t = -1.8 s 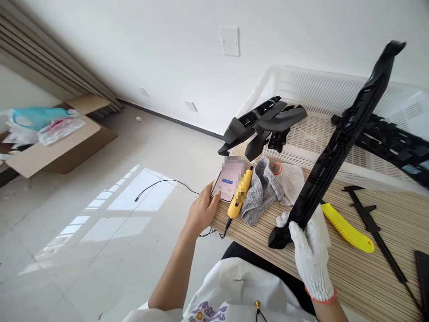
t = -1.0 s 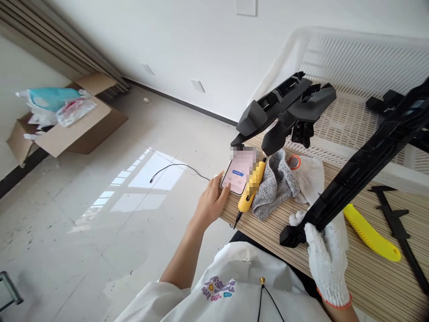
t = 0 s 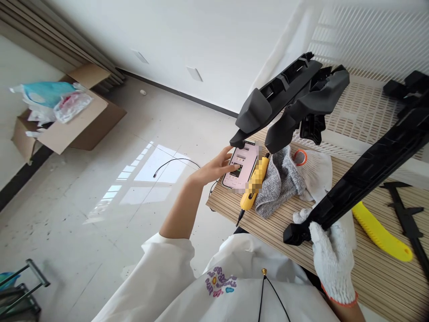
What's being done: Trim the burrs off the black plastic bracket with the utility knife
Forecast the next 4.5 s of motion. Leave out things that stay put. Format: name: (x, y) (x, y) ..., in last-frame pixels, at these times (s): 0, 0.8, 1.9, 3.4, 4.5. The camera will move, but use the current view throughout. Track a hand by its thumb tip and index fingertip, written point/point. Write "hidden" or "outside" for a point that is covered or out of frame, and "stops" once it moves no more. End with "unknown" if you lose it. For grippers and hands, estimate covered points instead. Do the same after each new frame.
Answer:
long black plastic bracket: (370, 167) (370, 167) (369, 165) (369, 160) (387, 147)
left hand: (237, 168)/(239, 143) (239, 167)/(245, 147) (243, 156)/(244, 148) (233, 180)/(231, 154) (237, 182)/(231, 153)

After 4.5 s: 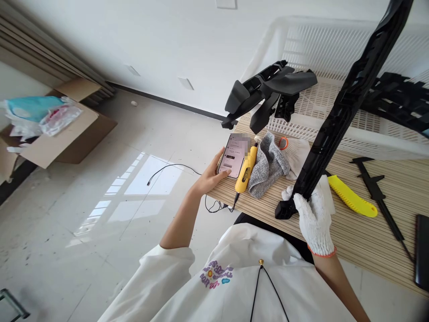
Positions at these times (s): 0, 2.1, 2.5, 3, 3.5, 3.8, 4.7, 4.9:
long black plastic bracket: (339, 121) hidden (321, 129) (349, 111) (333, 123) (325, 131) (334, 130) (345, 119)

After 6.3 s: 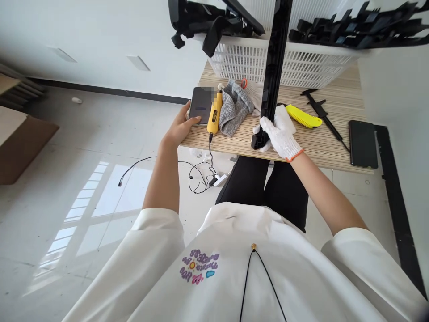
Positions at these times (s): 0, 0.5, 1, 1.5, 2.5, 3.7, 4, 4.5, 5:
long black plastic bracket: (273, 61) (279, 44) (279, 41) (281, 58) (279, 62) (280, 73) (288, 74) (283, 61) (285, 67)
left hand: (201, 116)/(194, 100) (202, 117)/(194, 101) (200, 116)/(192, 103) (199, 115)/(191, 106) (201, 113)/(186, 106) (198, 113)/(187, 108) (198, 117)/(187, 113) stops
right hand: (257, 115)/(259, 117) (257, 114)/(262, 118) (261, 118)/(261, 124) (261, 120)/(258, 127) (262, 130)/(255, 129) (261, 124)/(259, 128) (260, 125)/(256, 129) (259, 122)/(255, 127) (259, 121)/(256, 126)

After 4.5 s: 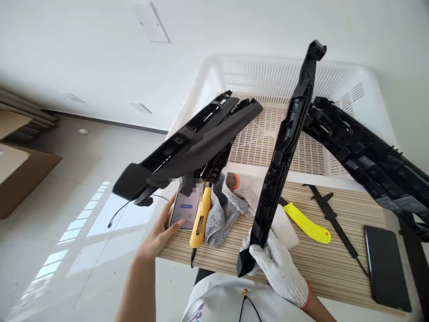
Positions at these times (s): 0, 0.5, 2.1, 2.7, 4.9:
long black plastic bracket: (282, 157) (285, 163) (280, 157) (277, 183) (283, 174)
yellow utility knife: (304, 224) (304, 224) (304, 224) (302, 214) (309, 235)
left hand: (184, 217)/(174, 196) (185, 214)/(176, 195) (239, 239)/(228, 209) (270, 246)/(263, 238) (266, 255)/(262, 240)
right hand: (252, 247)/(247, 244) (251, 250)/(248, 251) (264, 250)/(257, 243) (314, 225)/(308, 203) (297, 247)/(298, 229)

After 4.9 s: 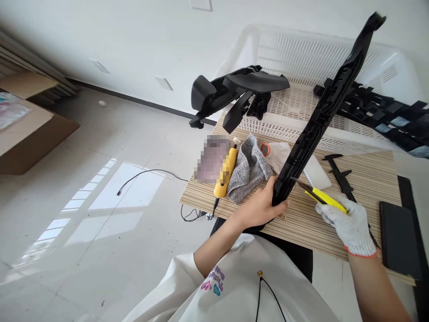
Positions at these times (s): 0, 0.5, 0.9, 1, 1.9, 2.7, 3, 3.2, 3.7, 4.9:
long black plastic bracket: (315, 127) (318, 127) (316, 127) (315, 128) (313, 127) (303, 127) (303, 125) (304, 125) (305, 124) (306, 122)
yellow utility knife: (325, 199) (317, 204) (320, 203) (329, 199) (315, 200) (309, 211) (302, 217) (299, 218) (290, 215) (289, 218)
left hand: (288, 204)/(284, 192) (289, 205)/(284, 192) (293, 196)/(284, 194) (291, 193)/(282, 194) (281, 187)/(283, 187) (277, 187)/(279, 184) (275, 187)/(279, 183) (275, 187)/(280, 183) (275, 186)/(282, 178) (276, 186)/(280, 177)
right hand: (313, 207)/(312, 197) (317, 206)/(313, 199) (318, 206)/(315, 201) (318, 206)/(315, 201) (313, 205)/(309, 199) (307, 218)/(300, 214) (303, 221)/(303, 210) (298, 221)/(303, 208) (289, 228)/(283, 205) (286, 231)/(283, 208)

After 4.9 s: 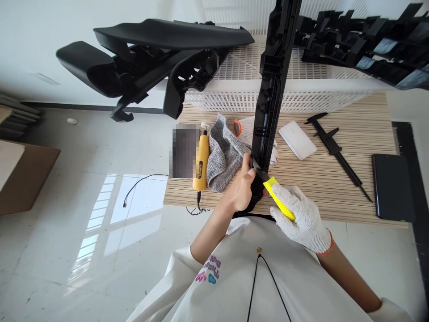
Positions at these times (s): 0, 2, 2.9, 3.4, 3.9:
yellow utility knife: (276, 195) (307, 173) (310, 168) (305, 181) (293, 188)
left hand: (254, 166)/(262, 155) (259, 172)/(261, 167) (259, 183)/(257, 169) stops
right hand: (275, 208)/(267, 187) (301, 182)/(296, 169) (306, 179)/(301, 171) (306, 179)/(294, 176) (288, 196)/(291, 200)

